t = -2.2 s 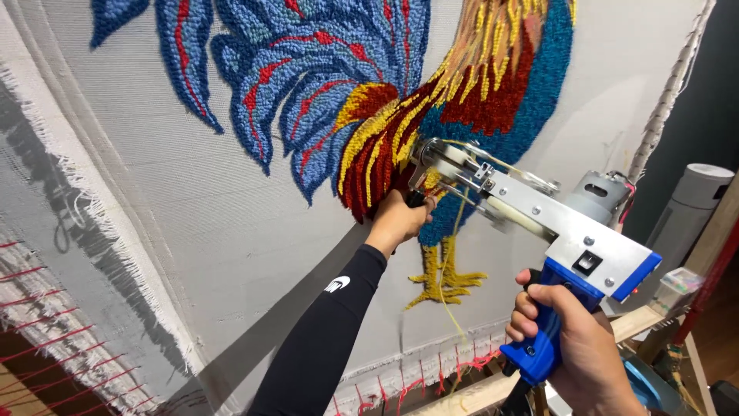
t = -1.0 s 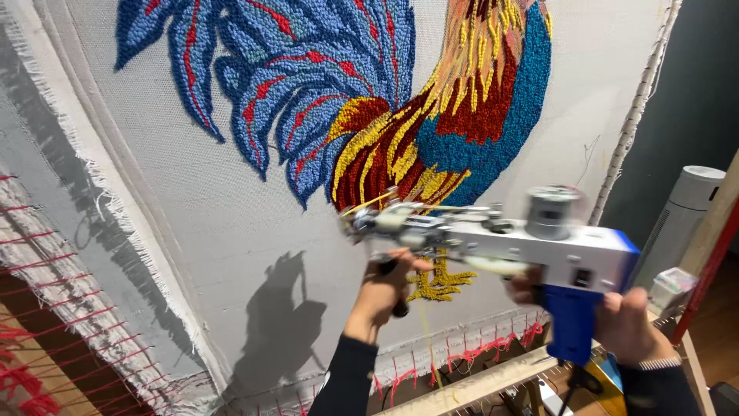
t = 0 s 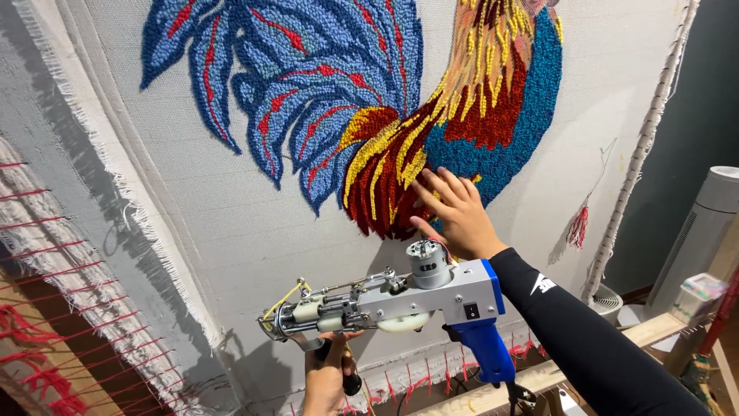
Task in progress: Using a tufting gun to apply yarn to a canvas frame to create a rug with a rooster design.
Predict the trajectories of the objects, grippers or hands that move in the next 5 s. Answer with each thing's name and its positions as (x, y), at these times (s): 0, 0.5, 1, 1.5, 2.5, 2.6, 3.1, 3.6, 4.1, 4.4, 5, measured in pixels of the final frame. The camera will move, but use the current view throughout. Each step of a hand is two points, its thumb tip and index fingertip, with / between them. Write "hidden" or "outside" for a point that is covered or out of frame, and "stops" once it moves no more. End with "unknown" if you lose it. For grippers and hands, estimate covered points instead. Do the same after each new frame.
silver and blue tufting gun: (406, 305) (404, 308) (407, 307) (423, 310) (492, 292) (519, 284) (577, 283) (551, 287) (541, 283) stops
yellow yarn strand: (283, 300) (282, 306) (282, 313) (298, 305) (365, 267) (386, 255) (458, 350) (457, 354) (453, 346) stops
left hand: (340, 333)/(351, 338) (343, 337)/(352, 342) (345, 339)/(355, 343) (357, 337)/(361, 342) (406, 310)/(411, 312) (429, 299)/(437, 300) (471, 284)/(481, 284) (461, 295)/(456, 302) (448, 284)/(458, 288) (449, 289)/(456, 294) (447, 293)/(451, 297)
right hand: (414, 218)/(415, 182) (417, 217)/(415, 178) (417, 195)/(425, 150) (422, 194)/(417, 148) (546, 329)/(520, 326) (566, 325)/(541, 325) (623, 333)/(611, 352) (591, 340)/(586, 340) (578, 334)/(576, 334) (579, 332)/(576, 333) (574, 329)/(571, 331)

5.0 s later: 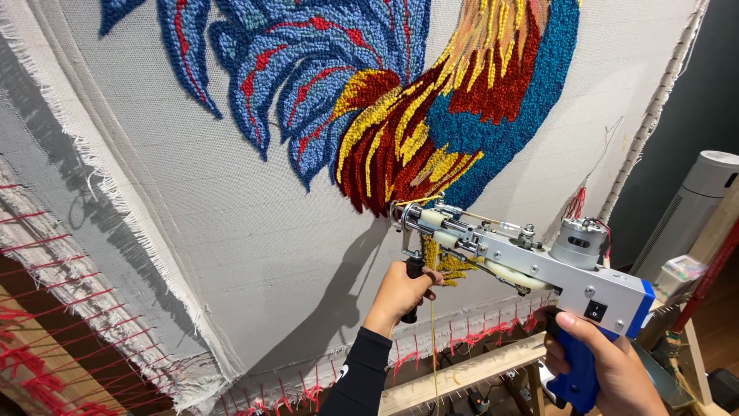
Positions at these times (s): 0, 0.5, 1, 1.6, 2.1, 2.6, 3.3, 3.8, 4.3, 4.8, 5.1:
silver and blue tufting gun: (529, 263) (507, 264) (447, 269) (458, 260) (460, 258) (463, 257) (512, 257) (556, 274) (563, 271) (570, 276) (570, 279)
yellow yarn strand: (434, 329) (428, 324) (425, 324) (427, 322) (430, 316) (429, 315) (440, 312) (480, 308) stops
left hand: (434, 275)/(438, 279) (433, 253)/(430, 265) (404, 240)/(402, 241) (396, 235)/(399, 239) (398, 231)/(400, 233) (400, 228)/(401, 235) (437, 243)/(435, 245) (451, 240)/(446, 243) (386, 210)/(380, 203) (383, 217)/(375, 212) (385, 210)/(379, 205)
right hand: (563, 315)/(558, 316) (526, 324)/(524, 317) (439, 332)/(463, 303) (450, 309)/(452, 315) (454, 305)/(449, 314) (456, 305)/(456, 312) (530, 317)/(534, 312) (587, 341)/(554, 324) (588, 341)/(573, 324) (596, 348)/(564, 331) (597, 352)/(564, 337)

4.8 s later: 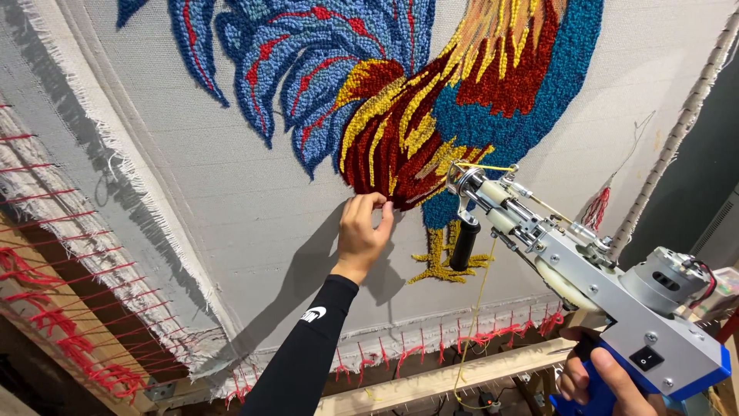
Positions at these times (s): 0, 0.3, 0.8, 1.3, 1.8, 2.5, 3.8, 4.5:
silver and blue tufting gun: (583, 277) (584, 281) (588, 282) (595, 283) (592, 282) (581, 287) (539, 248) (505, 240)
yellow yarn strand: (479, 300) (479, 300) (479, 300) (479, 300) (479, 300) (479, 300) (446, 315) (438, 304)
left hand: (390, 205)/(383, 200) (394, 198)/(388, 193) (398, 201)/(389, 195) (387, 202)/(383, 202) (398, 193)/(392, 190) (411, 227)/(399, 221) (460, 249)/(461, 255) (446, 228)/(450, 232)
right hand: (603, 352)/(572, 333) (604, 357)/(573, 339) (609, 360)/(578, 340) (616, 360)/(590, 346) (618, 361)/(587, 345) (610, 369)/(578, 350) (569, 315)/(571, 310) (506, 295)/(505, 298)

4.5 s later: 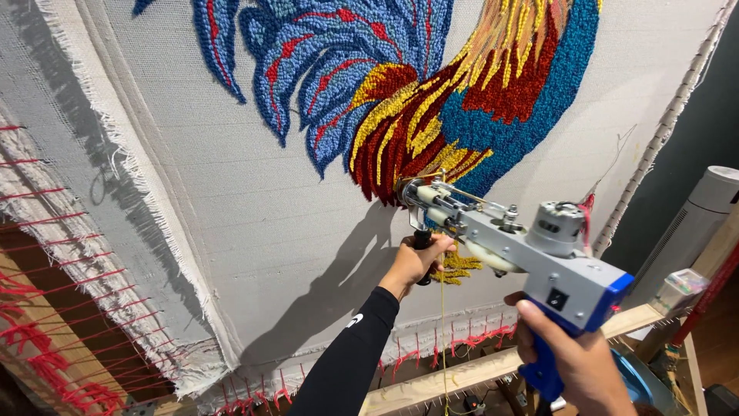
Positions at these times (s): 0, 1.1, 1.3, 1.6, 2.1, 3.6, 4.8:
silver and blue tufting gun: (514, 252) (507, 251) (539, 258) (589, 274) (548, 305) (418, 293) (333, 290)
yellow yarn strand: (443, 318) (441, 312) (451, 319) (474, 318) (448, 356) (387, 352) (331, 380)
left hand: (449, 240)/(451, 243) (444, 238)/(441, 237) (462, 243)/(470, 248) (490, 242)/(498, 247) (447, 288)/(450, 294) (356, 311)/(365, 318) (271, 311)/(273, 321)
right hand: (524, 308)/(521, 311) (510, 305)/(506, 302) (565, 327)/(565, 310) (619, 344)/(586, 328) (645, 324)/(587, 297) (413, 402)/(401, 394) unknown

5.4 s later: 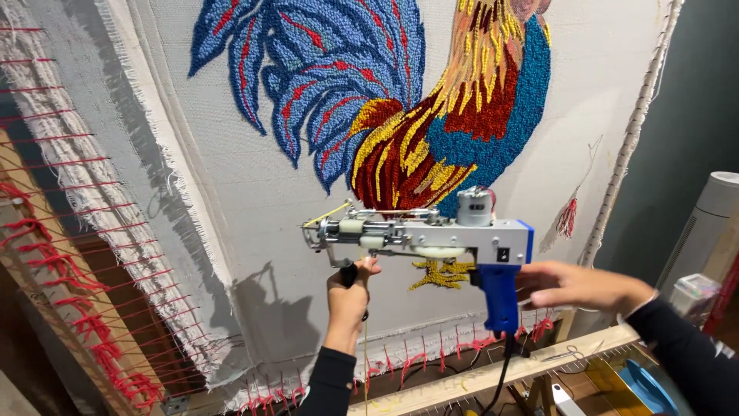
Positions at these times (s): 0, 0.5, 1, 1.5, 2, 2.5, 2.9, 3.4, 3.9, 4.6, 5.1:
silver and blue tufting gun: (445, 237) (516, 248) (550, 250) (537, 245) (533, 241) (487, 238) (479, 232) (481, 229) (493, 228) (542, 249) (541, 254)
yellow yarn strand: (366, 352) (411, 343) (461, 319) (447, 315) (449, 311) (441, 304) (438, 306) (440, 303) (448, 302) (456, 311) (450, 311)
left hand: (369, 261)/(375, 261) (424, 261)/(431, 259) (472, 254)/(462, 246) (461, 251)/(454, 247) (455, 249)/(452, 247) (427, 234)/(426, 237) (418, 230)/(418, 230) (419, 229)/(417, 226) (429, 228)/(427, 223) (467, 244)/(473, 249) (464, 251)/(464, 255)
right hand: (536, 296)/(497, 274) (552, 289)/(526, 294) (576, 299)/(565, 302) (557, 289)/(544, 293) (552, 284)/(545, 291) (489, 278)/(486, 284) (477, 266)/(466, 277) (478, 264)/(466, 276) (489, 265)/(472, 272) (552, 320)/(550, 317) (551, 327)/(547, 310)

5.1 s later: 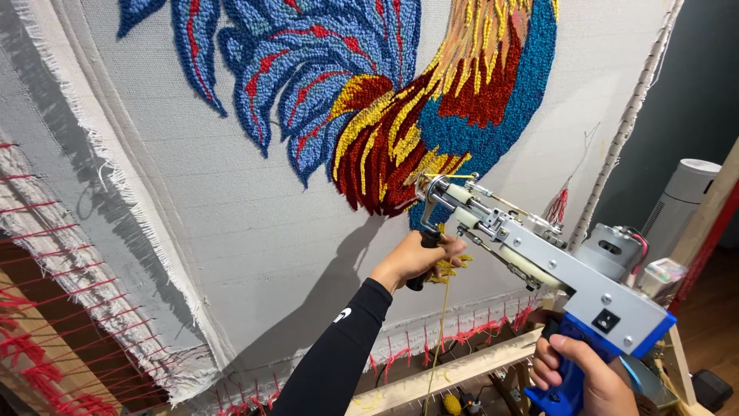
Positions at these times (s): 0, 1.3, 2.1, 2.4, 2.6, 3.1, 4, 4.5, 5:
silver and blue tufting gun: (545, 257) (530, 251) (482, 229) (480, 226) (481, 224) (504, 225) (536, 252) (526, 243) (479, 227)
yellow yarn strand: (442, 318) (434, 318) (424, 304) (449, 287) (431, 299) (438, 298) (445, 321) (439, 318) (428, 301)
left hand: (459, 251)/(458, 254) (443, 249)/(451, 252) (417, 218)/(418, 221) (418, 218)/(419, 223) (418, 215)/(417, 217) (434, 223)/(433, 214) (456, 244)/(463, 249) (449, 239)/(455, 242) (418, 222)/(421, 224)
right hand: (556, 339)/(549, 318) (538, 323)/(516, 306) (474, 291)/(466, 286) (478, 291)/(467, 283) (477, 287)/(468, 283) (506, 295)/(487, 280) (551, 329)/(523, 309) (536, 316)/(511, 299) (476, 293)/(465, 283)

